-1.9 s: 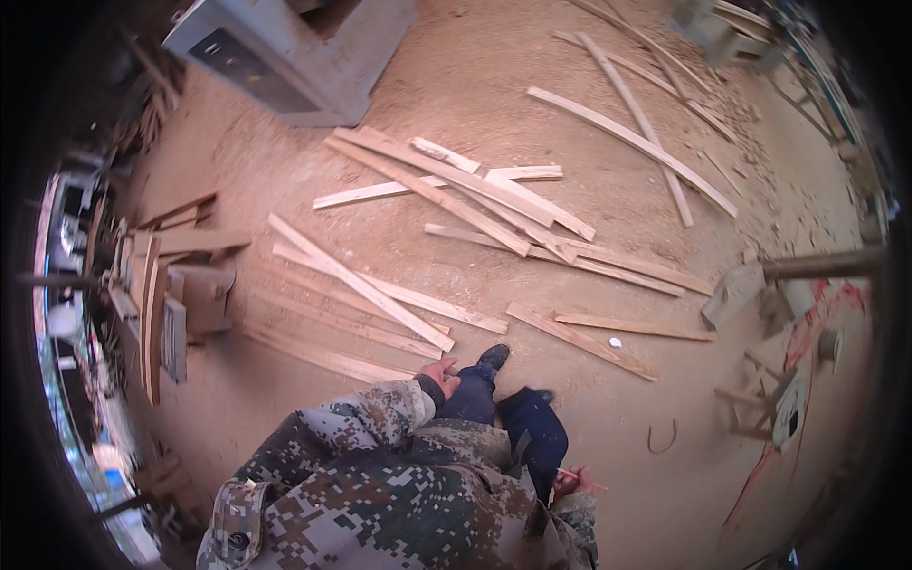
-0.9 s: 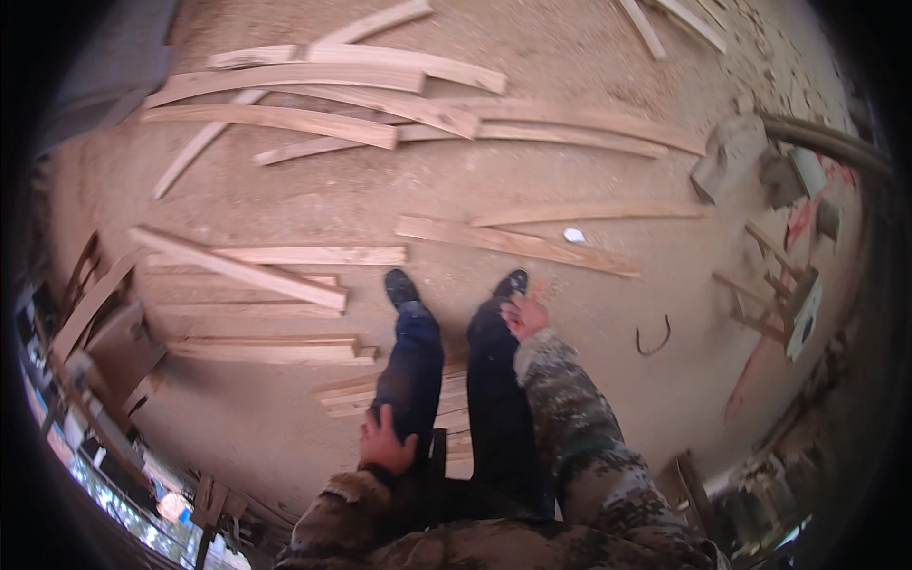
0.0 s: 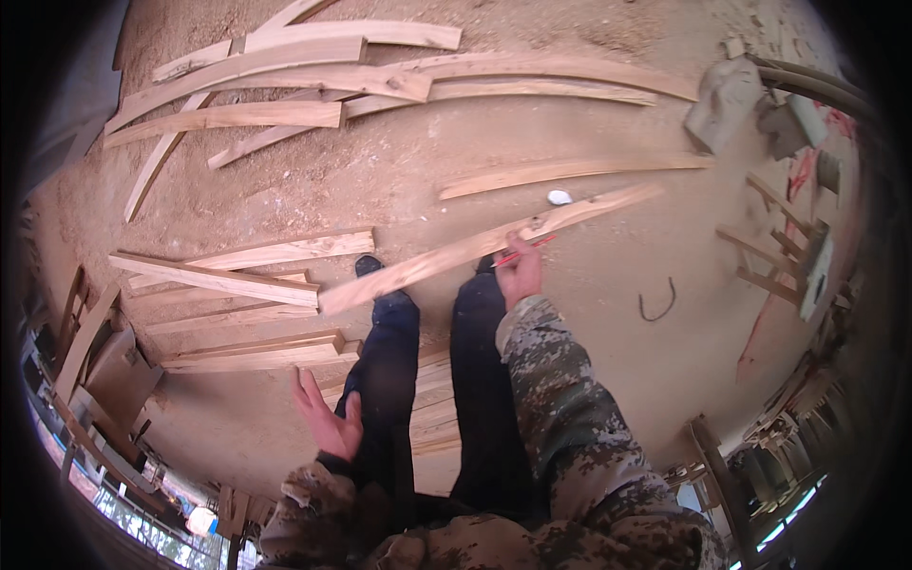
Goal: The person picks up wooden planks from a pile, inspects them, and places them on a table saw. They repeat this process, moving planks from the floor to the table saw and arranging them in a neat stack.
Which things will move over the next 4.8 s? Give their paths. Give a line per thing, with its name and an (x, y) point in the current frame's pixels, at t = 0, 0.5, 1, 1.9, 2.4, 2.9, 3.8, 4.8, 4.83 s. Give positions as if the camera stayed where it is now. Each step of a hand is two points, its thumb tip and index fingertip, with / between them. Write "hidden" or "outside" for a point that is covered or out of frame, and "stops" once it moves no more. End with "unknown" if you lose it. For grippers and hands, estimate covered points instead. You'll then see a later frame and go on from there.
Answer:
knotty wooden plank: (502, 239) (714, 373) outside (513, 524) (536, 560) (602, 495) (611, 345) (648, 416) (646, 417)
left hand: (356, 397)/(312, 369) (340, 508)/(293, 459) (301, 556)/(240, 532) outside/(234, 534) outside outside outside outside outside
right hand: (513, 237)/(514, 232) (664, 410)/(624, 304) (814, 358)/(763, 259) (601, 346)/(566, 329) (626, 363)/(590, 328) (619, 304)/(586, 289) (612, 337)/(590, 340) (656, 404)/(632, 416) (654, 403)/(630, 416)

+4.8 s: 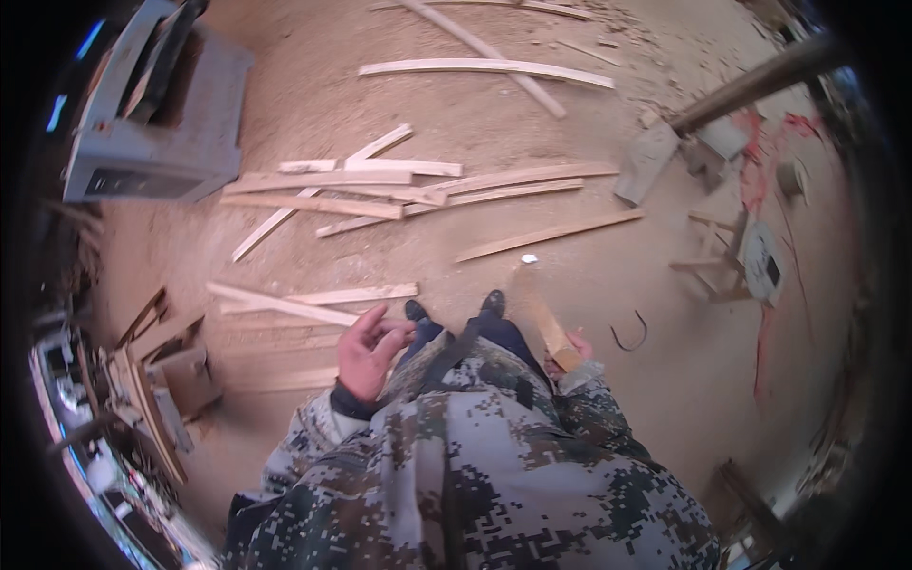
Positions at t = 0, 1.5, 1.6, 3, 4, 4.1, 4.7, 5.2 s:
knotty wooden plank: (546, 321) (539, 331) (539, 332) (412, 231) (388, 315) (384, 313) (365, 317) (346, 334)
red pencil: hidden (569, 362) (571, 359) hidden (515, 347) (528, 345) (558, 329) hidden
left hand: (399, 334)/(387, 303) (374, 360)/(366, 342) (374, 361)/(365, 343) (371, 364)/(362, 350) (349, 295)/(367, 283) (341, 294)/(355, 281) (358, 307)/(360, 303) (363, 325)/(365, 326)
right hand: (567, 331)/(551, 338) (556, 363)/(547, 359) (555, 363)/(546, 359) (443, 274)/(444, 258) (507, 364)/(495, 356) (523, 363)/(515, 354) (530, 325)/(532, 328) (391, 302)/(403, 304)

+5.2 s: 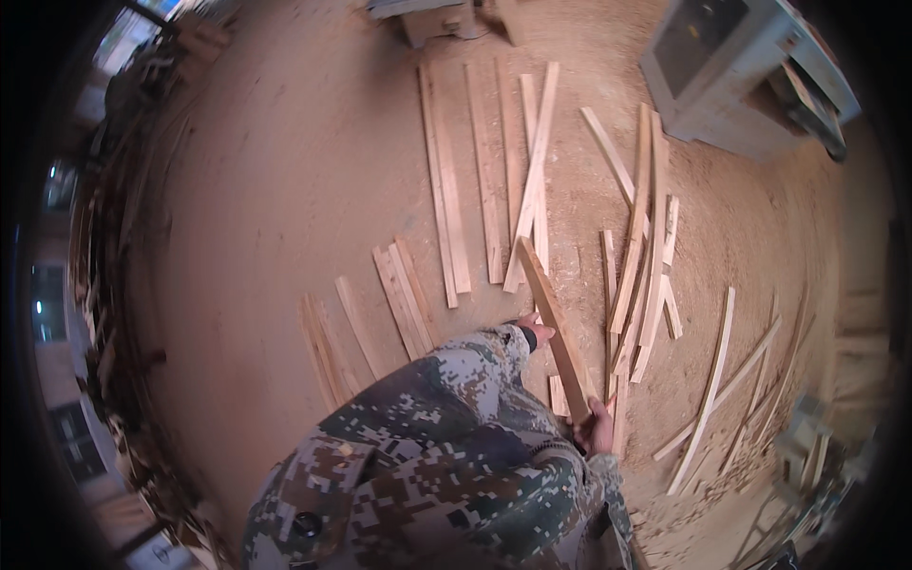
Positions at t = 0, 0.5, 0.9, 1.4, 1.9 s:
knotty wooden plank: (557, 328) (570, 296) (566, 314) (545, 362) (517, 389)
left hand: (551, 330)/(545, 323) (431, 387)/(418, 381) (455, 454)/(441, 451) (431, 444)/(420, 434) (377, 452)/(368, 444)
right hand: (596, 406)/(587, 408) (615, 341)/(606, 350) (623, 342)/(608, 347) (592, 397)/(583, 408) (550, 419)/(544, 429)

